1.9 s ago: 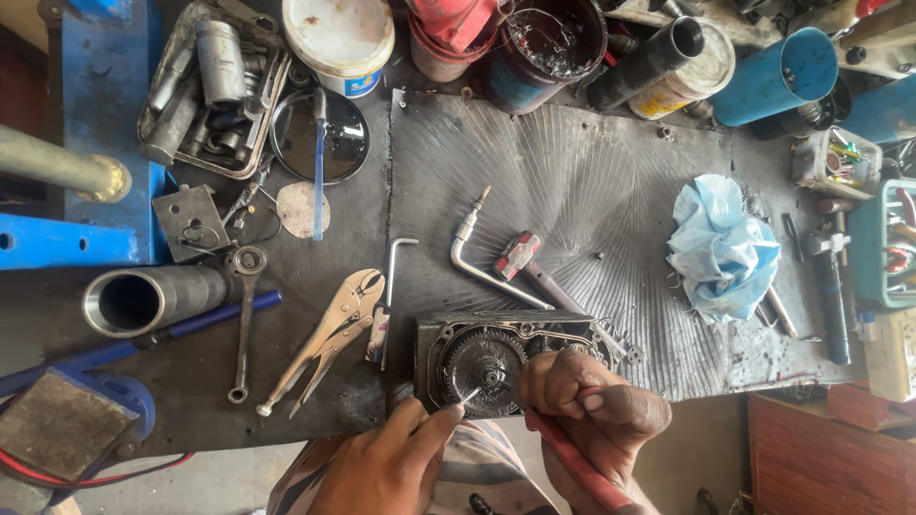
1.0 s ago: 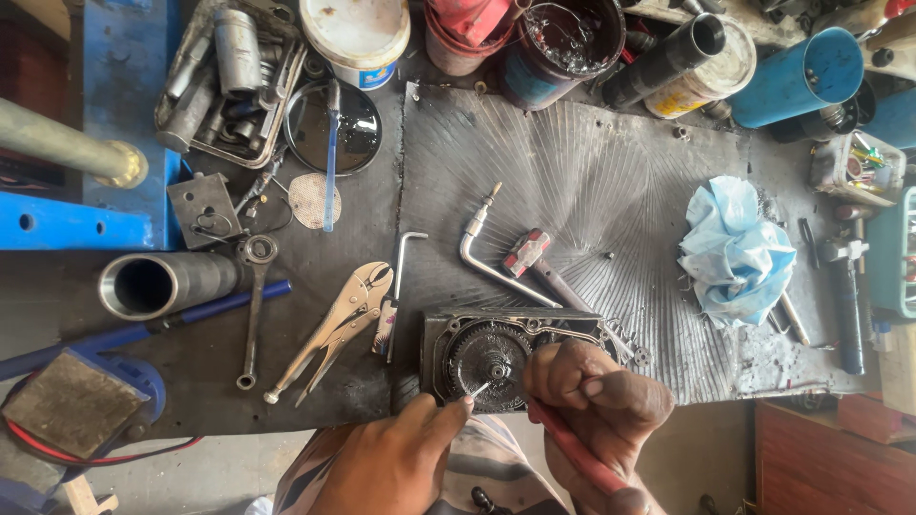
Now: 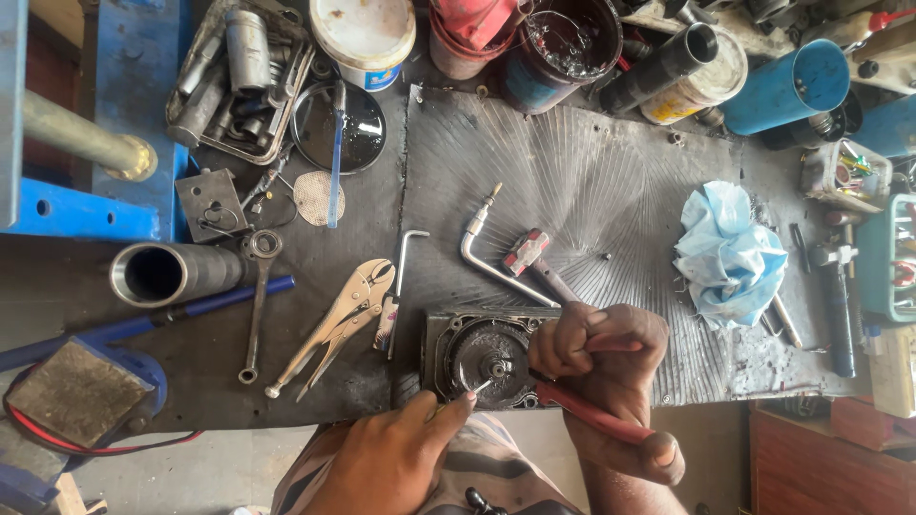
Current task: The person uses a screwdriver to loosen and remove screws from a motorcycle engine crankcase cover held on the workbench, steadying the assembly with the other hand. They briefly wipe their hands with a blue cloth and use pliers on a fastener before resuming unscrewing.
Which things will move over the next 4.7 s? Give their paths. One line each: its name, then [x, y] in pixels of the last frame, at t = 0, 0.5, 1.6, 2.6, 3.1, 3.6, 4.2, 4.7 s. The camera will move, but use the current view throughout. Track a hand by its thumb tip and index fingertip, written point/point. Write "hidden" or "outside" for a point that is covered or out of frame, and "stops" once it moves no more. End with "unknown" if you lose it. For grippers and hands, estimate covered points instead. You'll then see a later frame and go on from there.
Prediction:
small yellow-handled screwdriver: [478, 389] [472, 372] [476, 389] [471, 381] [491, 387] [492, 386] [486, 395] [471, 394]
red-handled pliers: [564, 389] [569, 405] [571, 403] [561, 423] [574, 415] [565, 415] [562, 415] [567, 402]
left hand: [433, 443]/[463, 400] [442, 428]/[460, 383] [445, 434]/[463, 395] [443, 433]/[463, 390] [458, 438]/[483, 392] [457, 438]/[482, 393] [457, 444]/[476, 402] [440, 448]/[461, 398]
right hand: [677, 451]/[602, 328] [692, 478]/[603, 324] [633, 395]/[582, 333] [630, 438]/[625, 357] outside/[654, 341] [638, 449]/[601, 346] [649, 410]/[603, 345] [637, 364]/[609, 342]

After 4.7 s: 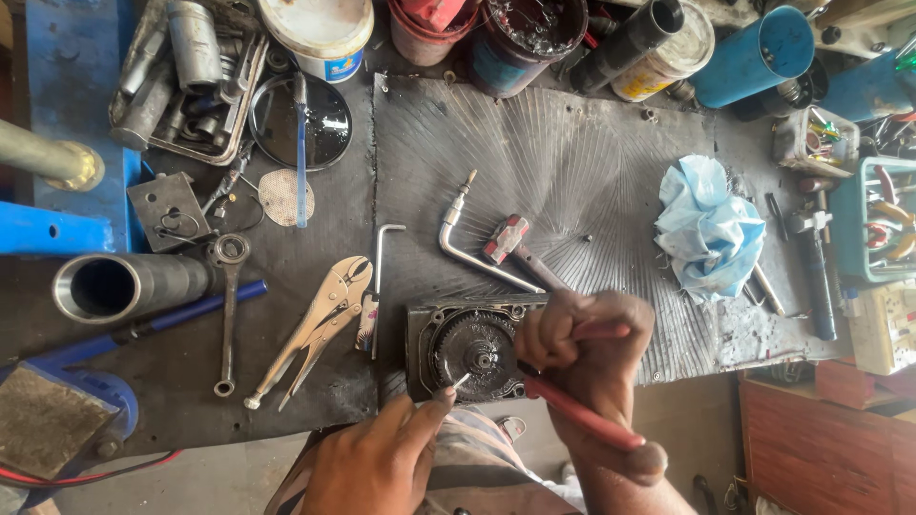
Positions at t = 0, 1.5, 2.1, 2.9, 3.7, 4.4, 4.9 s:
small yellow-handled screwdriver: [457, 385] [338, 368] [354, 354] [511, 410] [631, 476] [417, 416] [372, 361]
red-handled pliers: [552, 383] outside outside [703, 329] [703, 329] [678, 314] [669, 310]
light blue cloth: [710, 227] [710, 227] [710, 227] [701, 227] [597, 355] [736, 186] [736, 186]
left hand: [428, 442]/[446, 389] [339, 387]/[344, 349] [359, 366]/[361, 327] [509, 426]/[520, 385] [617, 499]/[631, 483] [429, 424]/[418, 389] [374, 396]/[360, 371]
right hand: [619, 338]/[591, 319] outside outside [742, 266]/[774, 244] [690, 437]/[704, 420] [658, 314]/[678, 272] [636, 322]/[661, 273]

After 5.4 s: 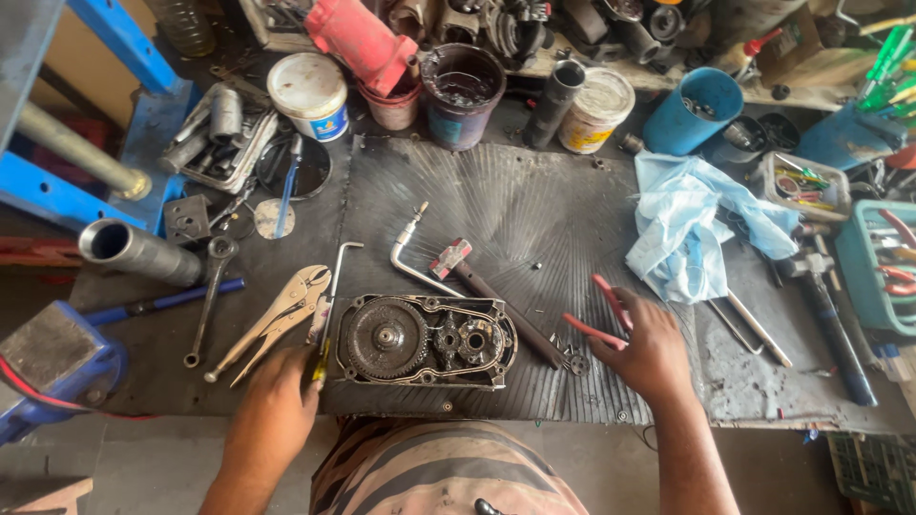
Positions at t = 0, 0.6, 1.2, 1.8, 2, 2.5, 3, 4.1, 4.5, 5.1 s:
small yellow-handled screwdriver: [323, 351] [313, 356] [321, 358] [317, 360] [328, 366] [338, 363] [341, 364] [299, 364] [333, 354] [341, 361]
red-handled pliers: [608, 323] [687, 328] [609, 343] [540, 370] [480, 359] [391, 313] [355, 299] [334, 303] [358, 328] [347, 321]
left hand: [316, 379]/[309, 348] [302, 374]/[295, 357] [322, 371]/[322, 342] [318, 372]/[325, 348] [327, 377]/[332, 355] [337, 376]/[339, 354] [338, 376]/[338, 354] [295, 375]/[301, 355] [307, 394]/[321, 355] [315, 402]/[329, 362]
right hand: [597, 342]/[619, 291] [741, 336]/[762, 277] [714, 371]/[693, 282] [644, 412]/[642, 305] [574, 408]/[599, 296] [472, 358]/[514, 244] [418, 335]/[434, 246] [348, 360]/[384, 261] [391, 309]/[412, 299] [355, 395]/[405, 309]

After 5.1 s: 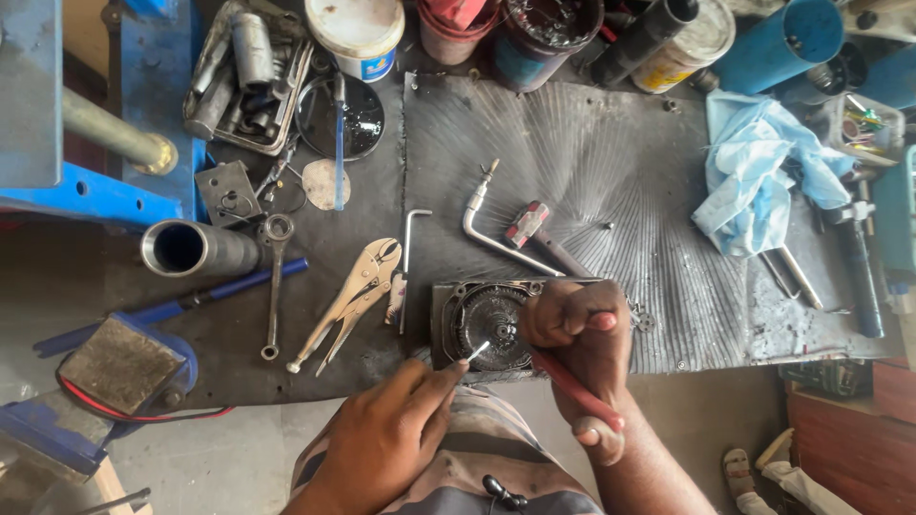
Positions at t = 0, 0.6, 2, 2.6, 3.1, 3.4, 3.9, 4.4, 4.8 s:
small yellow-handled screwdriver: [469, 358] [478, 351] [483, 347] [483, 346] [489, 352] [490, 350] [496, 348] [508, 346] [508, 344]
red-handled pliers: [558, 362] [552, 357] [552, 347] [549, 347] [549, 345] stops
left hand: [449, 400]/[461, 362] [456, 405]/[473, 355] [464, 409]/[477, 357] [446, 399]/[473, 354] [464, 408]/[484, 362] [465, 406]/[482, 358] [488, 410]/[489, 364] [516, 406]/[505, 361] [518, 397]/[505, 357]
right hand: [589, 444]/[576, 324] [585, 432]/[574, 323] [601, 412]/[587, 317] [593, 413]/[577, 313] [597, 415]/[577, 311] [591, 400]/[581, 311] [600, 378]/[587, 291] [598, 366]/[578, 275] [594, 352]/[576, 271]

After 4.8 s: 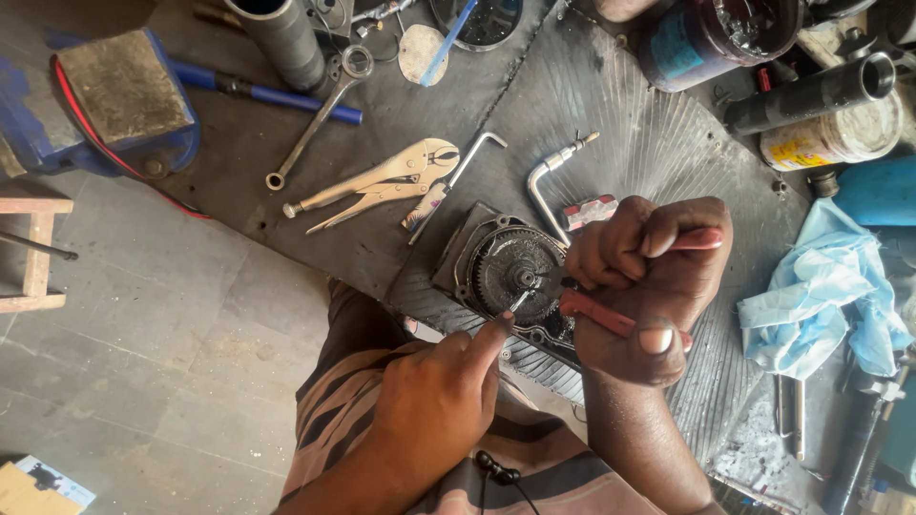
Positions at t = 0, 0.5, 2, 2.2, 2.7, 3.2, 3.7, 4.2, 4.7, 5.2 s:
red-handled pliers: [591, 298] [587, 303] [585, 299] [584, 303] [588, 299] [591, 292] [585, 311] [564, 314] [582, 314] [580, 312]
left hand: [493, 364]/[504, 317] [481, 370]/[503, 319] [471, 354]/[494, 316] [467, 355]/[490, 315] [460, 354]/[489, 312] [463, 346]/[496, 310] [472, 351]/[499, 313] [472, 353]/[498, 315] [472, 354]/[502, 310] [463, 356]/[493, 310]
right hand: [660, 324]/[658, 248] [654, 334]/[656, 252] [655, 334]/[655, 251] [652, 334]/[654, 251] [652, 327]/[653, 248] [665, 322]/[660, 244] [647, 381]/[647, 255] [613, 353]/[633, 251] [648, 356]/[656, 256] [630, 365]/[643, 258]

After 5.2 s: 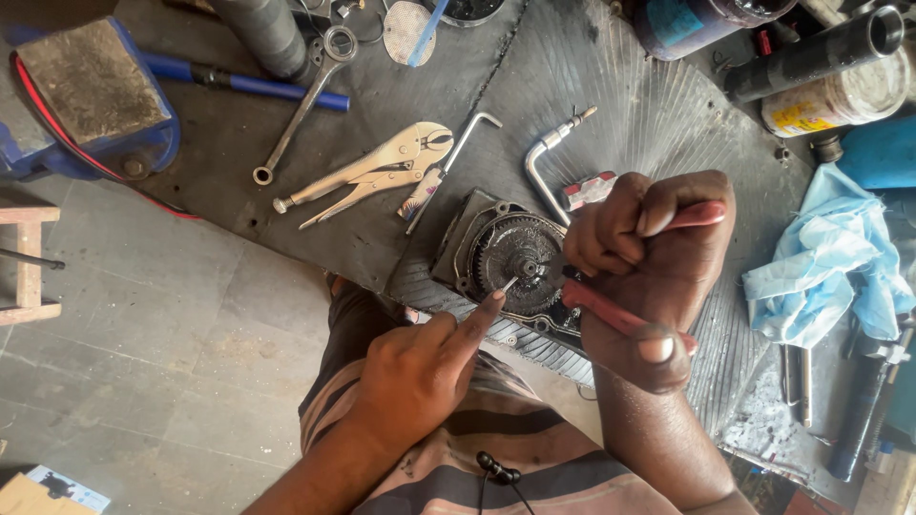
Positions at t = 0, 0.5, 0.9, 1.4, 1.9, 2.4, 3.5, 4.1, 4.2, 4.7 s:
small yellow-handled screwdriver: [505, 289] [508, 287] [507, 274] [507, 266] [501, 271] [486, 272] [474, 260] [469, 265] [492, 267] [508, 261]
red-handled pliers: [590, 289] [594, 280] [599, 279] [618, 294] [622, 295] [622, 314] [632, 316] [682, 386] [727, 389] [723, 338]
left hand: [468, 342]/[496, 293] [476, 330]/[498, 284] [468, 328]/[500, 275] [456, 302]/[502, 263] [459, 298]/[510, 262] [468, 281]/[501, 241] [455, 237]/[483, 229] [467, 277]/[491, 245] [465, 282]/[498, 255] [475, 285]/[517, 247]
right hand: [649, 341]/[653, 229] [678, 308]/[668, 213] [692, 312]/[678, 216] [716, 380]/[690, 259] [701, 391]/[675, 279] [686, 416]/[679, 303] [700, 420]/[694, 305] outside/[793, 378] outside/[878, 393] [688, 318]/[801, 278]

